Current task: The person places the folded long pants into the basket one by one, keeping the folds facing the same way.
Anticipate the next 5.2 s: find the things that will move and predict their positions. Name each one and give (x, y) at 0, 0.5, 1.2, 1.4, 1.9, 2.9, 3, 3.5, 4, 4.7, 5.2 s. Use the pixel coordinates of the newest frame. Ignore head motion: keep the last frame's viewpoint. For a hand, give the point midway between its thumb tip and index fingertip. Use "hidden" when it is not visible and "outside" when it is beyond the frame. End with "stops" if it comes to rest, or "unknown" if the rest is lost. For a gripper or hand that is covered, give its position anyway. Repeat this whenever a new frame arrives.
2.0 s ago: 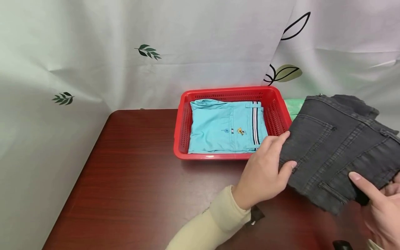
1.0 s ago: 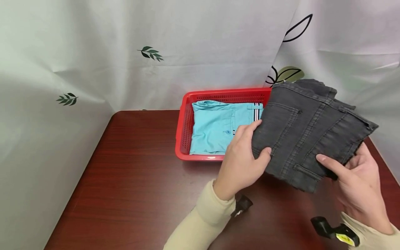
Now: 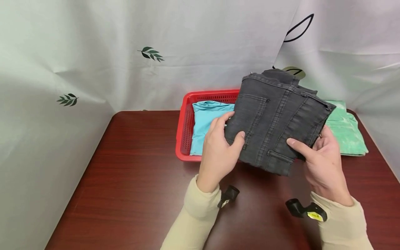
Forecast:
folded dark gray jeans: (277, 122) (263, 119) (247, 120) (242, 119) (231, 119) (223, 123) (222, 123) (221, 125) stops
left hand: (237, 121) (226, 119) (211, 117) (208, 117) (198, 117) (192, 123) (192, 123) (192, 127) (192, 129) (200, 127) (203, 128)
right hand: (296, 127) (283, 124) (265, 120) (261, 119) (251, 117) (240, 124) (240, 124) (238, 126) (237, 126) (240, 126) (241, 126)

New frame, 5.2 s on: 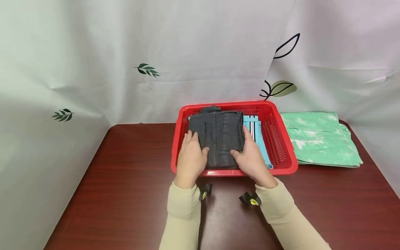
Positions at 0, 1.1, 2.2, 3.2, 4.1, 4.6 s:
left hand: (199, 140) (200, 140) (209, 137) (213, 136) (240, 141) unknown
right hand: (236, 137) (232, 134) (257, 135) (306, 126) (298, 132) (299, 135)

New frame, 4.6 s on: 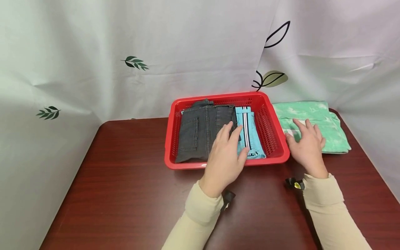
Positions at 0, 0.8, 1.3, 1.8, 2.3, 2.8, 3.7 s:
folded green tie-dye pants: (310, 126) (310, 126) (310, 127) (312, 131) (314, 135) (316, 140) (321, 150)
right hand: (291, 126) (283, 134) (284, 139) (289, 147) (293, 153) (301, 162) (314, 177)

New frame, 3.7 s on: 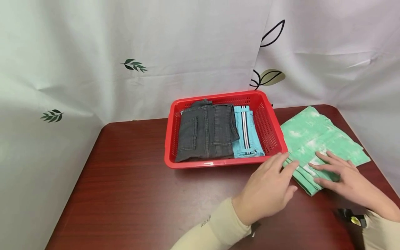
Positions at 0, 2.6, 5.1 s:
folded green tie-dye pants: (319, 147) (328, 170) (330, 154)
left hand: (297, 177) (296, 168) (302, 156)
right hand: (312, 174) (359, 169) unknown

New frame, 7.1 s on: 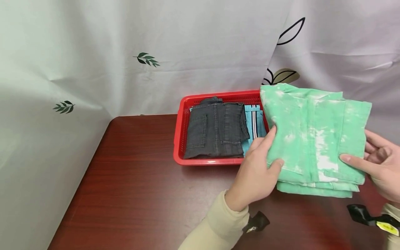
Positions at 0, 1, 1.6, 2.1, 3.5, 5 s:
folded green tie-dye pants: (314, 140) (296, 131) (287, 128) (280, 126) (258, 119) (230, 114)
left hand: (279, 142) (262, 136) (253, 133) (246, 130) (223, 123) (198, 117)
right hand: (349, 141) (328, 133) (318, 130) (309, 127) (286, 124) (258, 116)

